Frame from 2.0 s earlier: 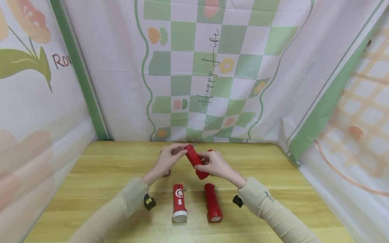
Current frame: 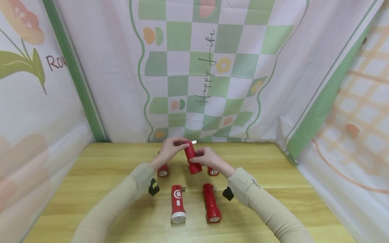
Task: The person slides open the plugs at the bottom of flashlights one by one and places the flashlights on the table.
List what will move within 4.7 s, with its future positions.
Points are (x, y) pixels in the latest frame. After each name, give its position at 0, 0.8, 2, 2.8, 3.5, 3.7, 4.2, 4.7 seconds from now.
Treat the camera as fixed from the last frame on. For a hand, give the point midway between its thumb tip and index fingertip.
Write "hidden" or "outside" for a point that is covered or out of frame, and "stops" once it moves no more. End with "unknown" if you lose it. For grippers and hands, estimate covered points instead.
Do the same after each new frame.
left hand: (197, 143) (196, 145) (195, 147) (195, 150) (195, 152) stops

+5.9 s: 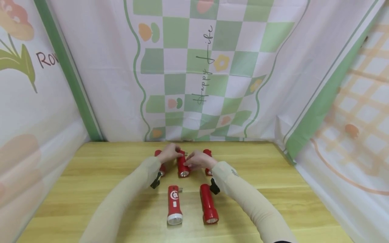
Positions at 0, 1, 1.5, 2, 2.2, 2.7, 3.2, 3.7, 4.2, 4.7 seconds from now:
left hand: (190, 153) (193, 144) (202, 144) (206, 146) (207, 146) (211, 148) stops
right hand: (193, 163) (208, 154) (217, 154) (222, 159) (222, 160) (221, 164) stops

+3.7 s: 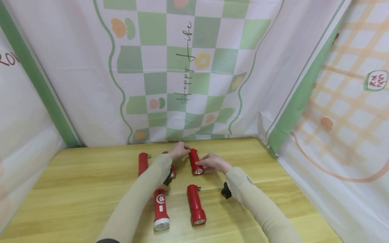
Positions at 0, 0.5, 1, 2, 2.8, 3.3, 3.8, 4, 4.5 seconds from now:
left hand: (198, 151) (199, 151) (198, 148) (195, 143) (193, 144) (193, 147) (191, 150) (190, 151) (189, 154)

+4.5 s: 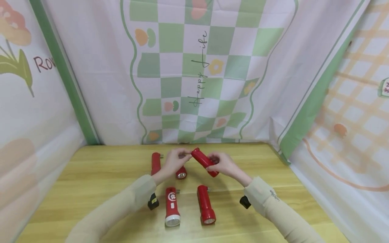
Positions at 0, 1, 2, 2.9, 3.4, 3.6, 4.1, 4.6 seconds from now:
right hand: (215, 164) (212, 168) (209, 169) stops

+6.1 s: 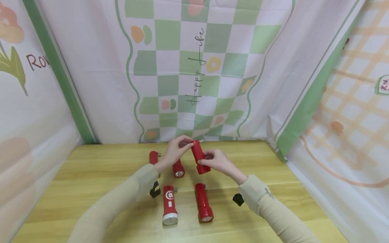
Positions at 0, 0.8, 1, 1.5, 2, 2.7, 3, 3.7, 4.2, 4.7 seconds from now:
left hand: (202, 142) (206, 142) (206, 142) (207, 143) (207, 145) (208, 148) (208, 150) (208, 152) stops

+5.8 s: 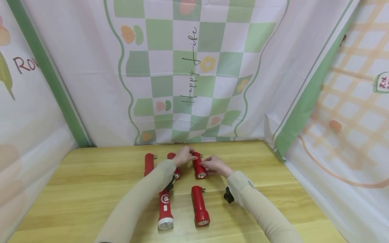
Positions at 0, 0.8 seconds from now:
left hand: (204, 155) (192, 152)

